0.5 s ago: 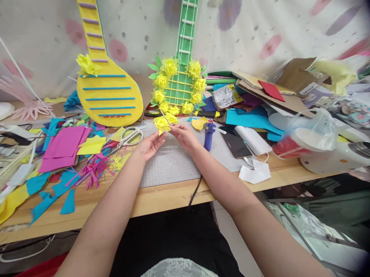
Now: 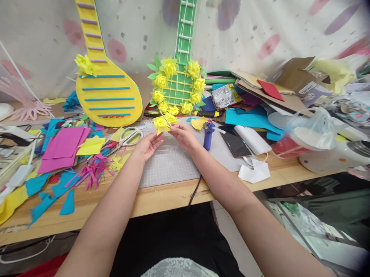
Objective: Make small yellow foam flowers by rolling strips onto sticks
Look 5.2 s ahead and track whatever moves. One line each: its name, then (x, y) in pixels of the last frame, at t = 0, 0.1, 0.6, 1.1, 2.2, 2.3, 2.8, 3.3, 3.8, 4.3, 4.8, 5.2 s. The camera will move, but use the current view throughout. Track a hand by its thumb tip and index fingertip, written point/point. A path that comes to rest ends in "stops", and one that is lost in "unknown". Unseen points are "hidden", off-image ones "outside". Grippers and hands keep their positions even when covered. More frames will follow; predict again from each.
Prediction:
small yellow foam flower: (161, 125) (161, 125) (153, 128) (148, 133) (147, 136) (148, 134) (158, 129) (163, 128) (163, 130) (163, 130) (165, 130) (162, 127)
thin wooden stick: (167, 121) (167, 121) (163, 123) (172, 122) (176, 124) (176, 124) (172, 126) hidden hidden hidden hidden hidden
left hand: (157, 132)/(159, 130) (157, 132)/(159, 130) (155, 133)/(154, 133) (142, 129)/(135, 127) (145, 141)/(143, 132) (145, 139)/(142, 130) (157, 132)/(153, 130) (153, 132)/(154, 133) (157, 132)/(158, 132) stops
right hand: (170, 128)/(174, 130) (170, 128)/(174, 130) (168, 130)/(172, 132) (172, 125)/(173, 128) (173, 132)/(177, 130) (173, 132)/(176, 130) (167, 131)/(168, 133) (168, 132)/(172, 133) (167, 133)/(172, 135) (168, 133)/(175, 134) (171, 133)/(176, 133) (166, 137)/(167, 131)

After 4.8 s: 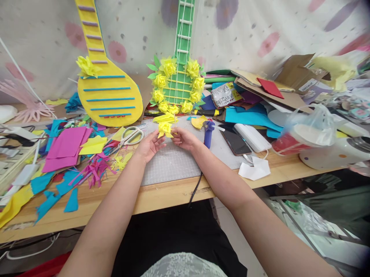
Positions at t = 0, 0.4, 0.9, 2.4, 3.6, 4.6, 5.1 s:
small yellow foam flower: (165, 129) (162, 126) (165, 128) (162, 133) (169, 134) (164, 138) (163, 138)
thin wooden stick: hidden hidden (171, 130) (166, 135) (177, 123) (173, 127) (171, 130)
left hand: (158, 131)/(160, 132) (159, 133)/(159, 132) (164, 134)/(161, 135) (161, 135)/(156, 134) (160, 136)/(157, 130) (165, 139)/(162, 129) (168, 141)/(164, 130)
right hand: (171, 132)/(177, 132) (166, 135)/(167, 130) (163, 132)/(168, 132) (166, 136)/(164, 134) (174, 128)/(173, 129) (166, 133)/(167, 134) (167, 137)/(167, 138)

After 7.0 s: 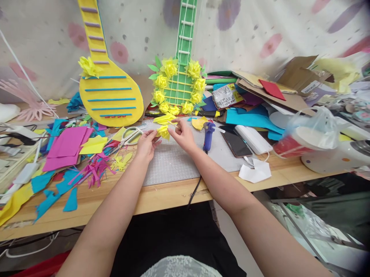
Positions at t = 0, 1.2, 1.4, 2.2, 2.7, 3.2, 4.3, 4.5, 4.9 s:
small yellow foam flower: (164, 132) (167, 131) (168, 131) (165, 128) (159, 125) (161, 124) (160, 124) (158, 125) (157, 126)
thin wooden stick: (174, 123) (175, 126) (175, 126) (175, 122) (169, 126) (160, 132) (162, 131) (160, 133) (159, 135)
left hand: (157, 131)/(154, 131) (165, 134)/(157, 129) (165, 135)/(156, 130) (161, 133)/(151, 133) (155, 130)/(148, 131) (160, 134)/(151, 127) (157, 130)/(146, 131) (154, 130)/(146, 134) (153, 129)/(149, 131)
right hand: (168, 130)/(170, 124) (167, 126)/(173, 135) (168, 126)/(173, 135) (173, 121)/(170, 131) (171, 126)/(171, 129) (167, 130)/(167, 132) (162, 131)/(164, 137) (161, 133)/(162, 139) (158, 135)/(160, 142)

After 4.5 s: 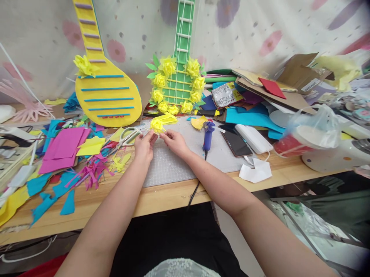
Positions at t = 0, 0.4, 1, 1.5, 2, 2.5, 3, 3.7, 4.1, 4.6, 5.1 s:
small yellow foam flower: (157, 125) (155, 126) (153, 128) (157, 126) (155, 128) (157, 129) (156, 129) (155, 133) (154, 132) (157, 130) (157, 130)

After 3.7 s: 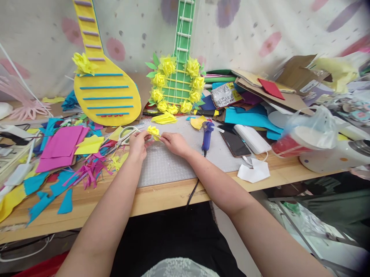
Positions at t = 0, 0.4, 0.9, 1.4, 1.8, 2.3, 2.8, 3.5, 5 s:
left hand: (149, 133)/(144, 133) (148, 132)/(140, 133) (152, 131)/(143, 129) (152, 132)/(142, 130) (152, 132)/(142, 131) (151, 131)/(147, 131) (148, 131)/(142, 131) (149, 132)/(143, 131) (146, 131)/(136, 134)

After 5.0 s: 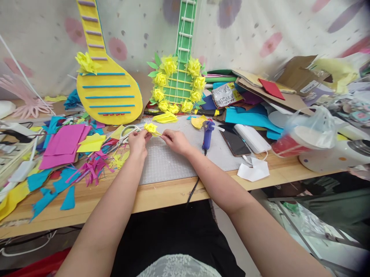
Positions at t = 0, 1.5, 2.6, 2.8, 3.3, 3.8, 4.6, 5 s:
small yellow foam flower: (151, 129) (156, 132) (164, 125) stops
thin wooden stick: (158, 134) (166, 134) (167, 120) (168, 120) (168, 120) (166, 121) stops
left hand: (148, 130)/(137, 133) (150, 131)/(151, 129) (160, 132)/(154, 130) (164, 135)/(158, 130) (164, 134)/(158, 129) (163, 132)/(156, 129) (161, 134)/(157, 126) (162, 134)/(158, 124)
right hand: (162, 137)/(162, 139) (171, 127)/(171, 130) (170, 126)/(170, 126) stops

